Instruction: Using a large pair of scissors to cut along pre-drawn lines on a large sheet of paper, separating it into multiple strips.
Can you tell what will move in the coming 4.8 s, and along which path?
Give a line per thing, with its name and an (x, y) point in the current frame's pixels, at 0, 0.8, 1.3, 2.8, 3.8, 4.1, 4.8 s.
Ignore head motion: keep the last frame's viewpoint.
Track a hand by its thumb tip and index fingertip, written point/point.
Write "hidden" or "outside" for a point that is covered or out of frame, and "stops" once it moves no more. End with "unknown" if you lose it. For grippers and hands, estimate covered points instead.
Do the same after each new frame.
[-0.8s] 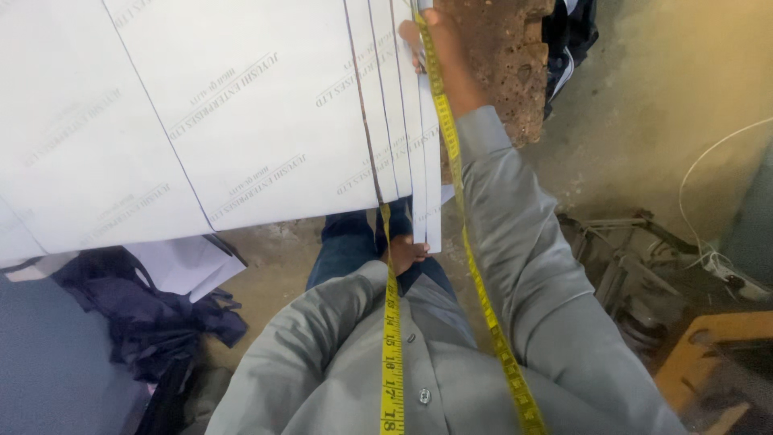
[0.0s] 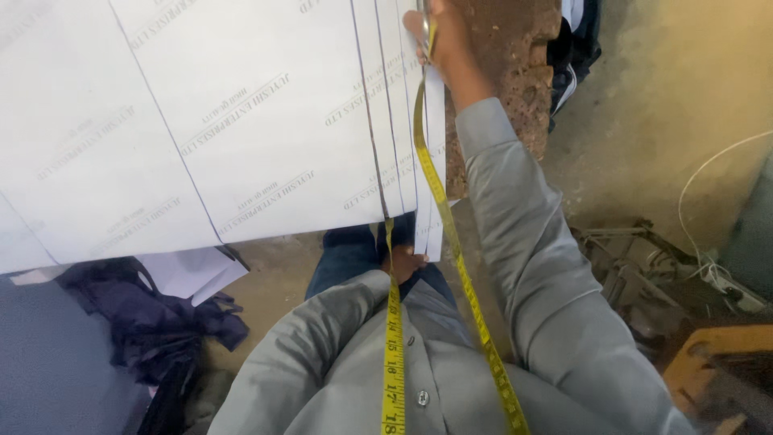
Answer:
large metal scissors: (428, 24) outside outside outside outside outside outside
large white lined paper sheet: (223, 121) (189, 93) stops
left hand: (434, 261)/(433, 261) (412, 110)/(417, 51) (432, 127)/(434, 84) (430, 134)/(433, 92) (431, 131)/(433, 92) (433, 131)/(434, 90) (440, 124)/(443, 79)
right hand: (408, 6)/(408, 11) (404, 22)/(413, 32) outside/(415, 13) outside outside outside outside

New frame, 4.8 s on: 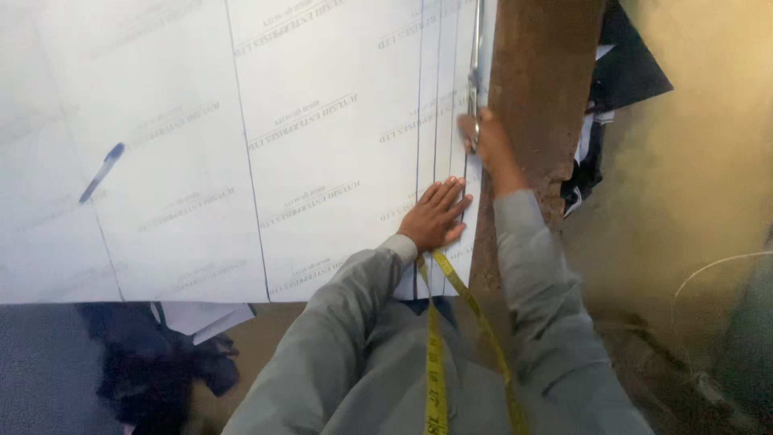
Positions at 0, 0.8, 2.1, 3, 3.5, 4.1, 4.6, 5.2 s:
large metal scissors: (475, 87) (493, 307) (285, 356) (160, 326) (218, 315) (274, 340) (324, 307) (342, 298)
blue ballpoint pen: (101, 173) (101, 173) (101, 173) (101, 173) (96, 165) (103, 174) outside outside
large white lined paper sheet: (242, 151) (242, 151) (242, 151) (242, 151) (242, 151) (242, 151) (217, 119) (216, 126)
left hand: (474, 231)/(482, 198) (410, 322)/(413, 312) (181, 419)/(189, 406) (155, 321)/(174, 325) (79, 210)/(48, 188) (74, 209)/(72, 201) outside/(4, 294) outside/(1, 291)
right hand: (455, 117)/(463, 123) (482, 344)/(492, 345) (293, 390)/(318, 379) (177, 376)/(198, 340) (195, 347)/(220, 339) (256, 339)/(260, 341) (315, 297)/(313, 297) (328, 283)/(342, 295)

